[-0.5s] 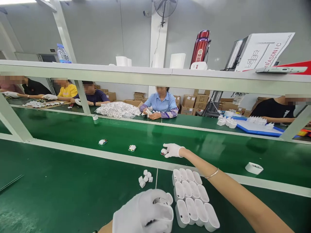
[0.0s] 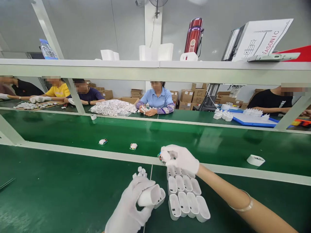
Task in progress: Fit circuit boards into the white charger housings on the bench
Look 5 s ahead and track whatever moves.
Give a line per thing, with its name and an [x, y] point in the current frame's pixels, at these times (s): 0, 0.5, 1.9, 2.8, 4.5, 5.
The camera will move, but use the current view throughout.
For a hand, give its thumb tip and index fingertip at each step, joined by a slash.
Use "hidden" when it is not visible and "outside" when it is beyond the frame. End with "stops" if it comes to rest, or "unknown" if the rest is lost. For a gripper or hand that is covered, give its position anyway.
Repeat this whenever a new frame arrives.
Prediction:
white charger housing: [150, 195] [167, 215] [171, 210] outside [219, 155] [219, 155]
white charger housing: [160, 197] [160, 197] [160, 197] [160, 197] [153, 216] [152, 224]
circuit board with white cap: [163, 164] [180, 209] [171, 216] outside hidden hidden
circuit board with white cap: [134, 146] [134, 146] [134, 146] [134, 146] hidden [165, 222]
left hand: [147, 200]/[153, 185] outside [174, 224]/[173, 207] outside [150, 209]/[154, 195] [162, 218]/[152, 224]

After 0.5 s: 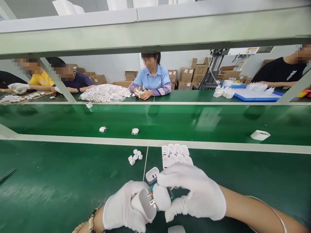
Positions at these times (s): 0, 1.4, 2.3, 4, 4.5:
white charger housing: [143, 205] [151, 196] [160, 223] [213, 134] [213, 134]
white charger housing: [153, 175] [153, 175] [153, 175] [144, 193] [143, 200]
circuit board with white cap: [160, 196] [155, 198] [160, 222] hidden hidden
circuit board with white cap: [135, 131] [135, 131] [135, 131] hidden [146, 206]
left hand: outside/[148, 211] [163, 199]/[164, 184] outside/[170, 225] [143, 186]/[146, 176] [154, 193]/[144, 199]
right hand: [164, 223]/[164, 198] [148, 209]/[155, 199] [160, 215]/[164, 213] unknown

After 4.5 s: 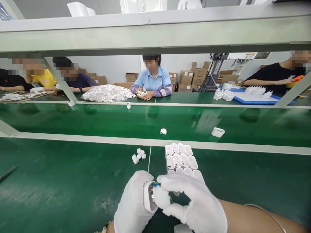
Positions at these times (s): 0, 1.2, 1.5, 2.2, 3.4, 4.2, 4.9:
white charger housing: [149, 197] [157, 197] [173, 210] [200, 222] [247, 129] stops
white charger housing: [172, 173] [172, 173] [172, 173] [172, 173] hidden [153, 202] [155, 200]
circuit board with white cap: [160, 196] [154, 200] [162, 213] [163, 221] hidden hidden hidden
circuit board with white cap: [163, 131] [163, 131] [163, 131] [163, 131] [210, 133] [168, 206] [165, 201]
left hand: [159, 191]/[149, 197] [157, 197]/[157, 193] [175, 215]/[179, 210] unknown
right hand: [164, 205]/[163, 188] [156, 196]/[156, 189] [165, 195]/[156, 193] [170, 191]/[171, 191] [204, 129]/[207, 129] [169, 220]/[163, 216] [167, 206]/[162, 195]

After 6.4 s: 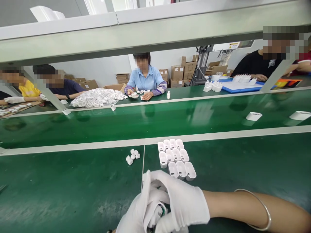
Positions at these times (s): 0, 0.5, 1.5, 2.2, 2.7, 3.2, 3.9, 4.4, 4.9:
white charger housing: [155, 217] [155, 219] [160, 224] [158, 216] [160, 219] [153, 210] [154, 210] [155, 206] [156, 207]
circuit board with white cap: [157, 216] [155, 220] hidden [158, 216] [160, 218] [153, 210] [154, 210] [155, 206] [156, 207]
left hand: [166, 204]/[164, 185] [167, 210]/[166, 192] [172, 214]/[170, 193] [168, 223]/[149, 170] [168, 224]/[153, 172] [165, 211]/[145, 167] [162, 211]/[144, 168] [163, 207]/[146, 167] [163, 206]/[146, 169]
right hand: outside/[143, 186] outside/[138, 199] outside/[140, 204] [166, 203]/[161, 210] [162, 206]/[172, 211] [163, 204]/[168, 205] [169, 213]/[175, 213] [164, 196]/[162, 203] [162, 187]/[158, 191]

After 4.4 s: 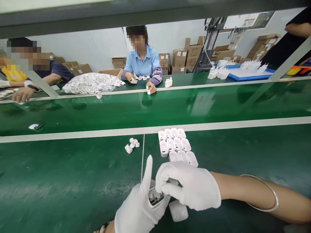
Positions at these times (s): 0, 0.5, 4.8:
white charger housing: [155, 196] [156, 195] [230, 126]
left hand: [163, 195]/[145, 157] [163, 193]/[145, 158] [160, 164]/[165, 155]
right hand: [165, 186]/[163, 194] [163, 177]/[159, 182] [247, 199]/[225, 187]

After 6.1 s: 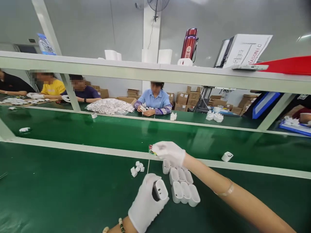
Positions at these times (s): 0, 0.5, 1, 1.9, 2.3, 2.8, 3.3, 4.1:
white charger housing: [160, 190] [159, 204] [163, 207] [163, 205] [165, 208] [170, 228] [169, 232] [195, 148]
circuit board with white cap: [155, 150] [177, 192] [171, 204] [171, 202] [171, 203] [175, 222] [176, 229] [208, 149]
left hand: [163, 198]/[161, 180] [157, 197]/[160, 177] [162, 201]/[162, 179] [159, 198]/[162, 177] [161, 202]/[161, 178] [174, 231]/[168, 182] outside/[168, 183] outside
right hand: [153, 152]/[151, 150] [174, 209]/[171, 187] [174, 225]/[168, 215] [173, 219]/[171, 218] outside/[161, 198] [168, 220]/[168, 222] unknown

